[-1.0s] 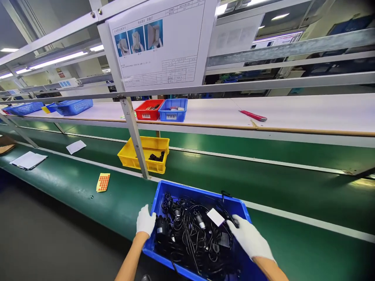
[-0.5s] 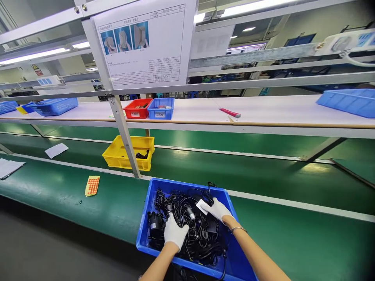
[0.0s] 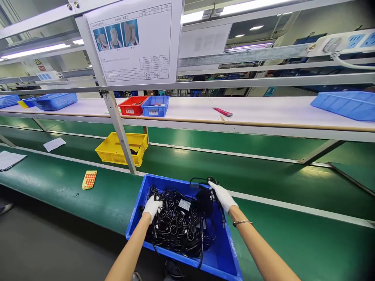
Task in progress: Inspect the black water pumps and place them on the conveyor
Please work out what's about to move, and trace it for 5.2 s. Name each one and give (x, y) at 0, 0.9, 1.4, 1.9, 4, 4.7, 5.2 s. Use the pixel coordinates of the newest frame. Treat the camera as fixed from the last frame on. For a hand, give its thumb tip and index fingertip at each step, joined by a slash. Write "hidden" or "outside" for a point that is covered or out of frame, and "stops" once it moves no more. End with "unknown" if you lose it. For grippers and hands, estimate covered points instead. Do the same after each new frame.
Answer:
black water pump with cord: (147, 218) (147, 218) (147, 221) (155, 212) (121, 276) outside outside
black unit with bundled cable: (205, 200) (194, 210) (196, 233) stops
right hand: (207, 183)/(207, 188) (205, 198)/(209, 204) (146, 216)/(147, 210) (148, 223)/(152, 204) unknown

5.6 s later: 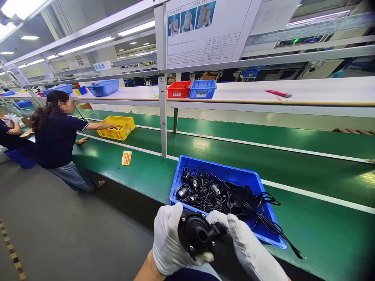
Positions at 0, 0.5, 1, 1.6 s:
black water pump with cord: (196, 233) (193, 233) (188, 230) (188, 226)
left hand: (214, 258)/(178, 204) (211, 263)/(170, 201) (206, 261)/(164, 201) (206, 258)/(165, 196)
right hand: (223, 216)/(217, 241) (220, 217)/(212, 240) (215, 217)/(207, 238) (214, 214)/(207, 237)

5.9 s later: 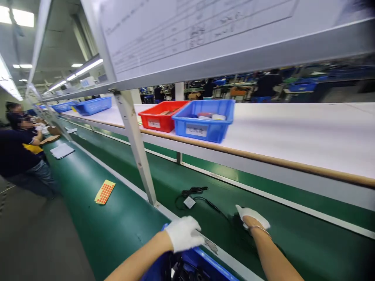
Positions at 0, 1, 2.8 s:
black water pump with cord: (239, 222) outside outside
left hand: (201, 239)/(198, 228) outside outside
right hand: (230, 207)/(235, 209) outside outside

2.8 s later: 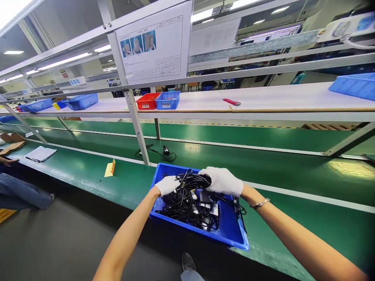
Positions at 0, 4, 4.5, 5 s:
right hand: (202, 184)/(203, 181) outside (112, 245)/(113, 242) unknown

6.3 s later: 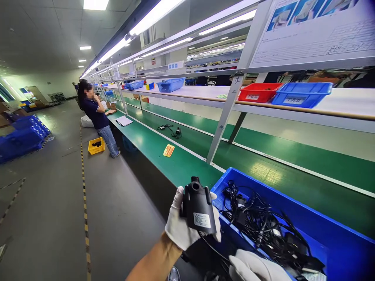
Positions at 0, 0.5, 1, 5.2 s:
black water pump with cord: (198, 208) (215, 224) (215, 231) outside
left hand: (178, 186)/(213, 196) (219, 247)/(203, 199) outside/(199, 207) (310, 123)/(319, 126)

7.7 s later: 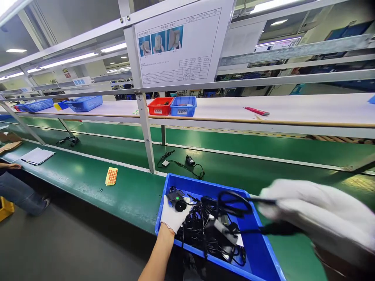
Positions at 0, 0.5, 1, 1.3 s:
black water pump with cord: (177, 200) (174, 195) (201, 203) (203, 207)
left hand: (167, 193)/(180, 194) (166, 188)/(172, 184) (188, 199)/(183, 187) (185, 196)/(205, 195)

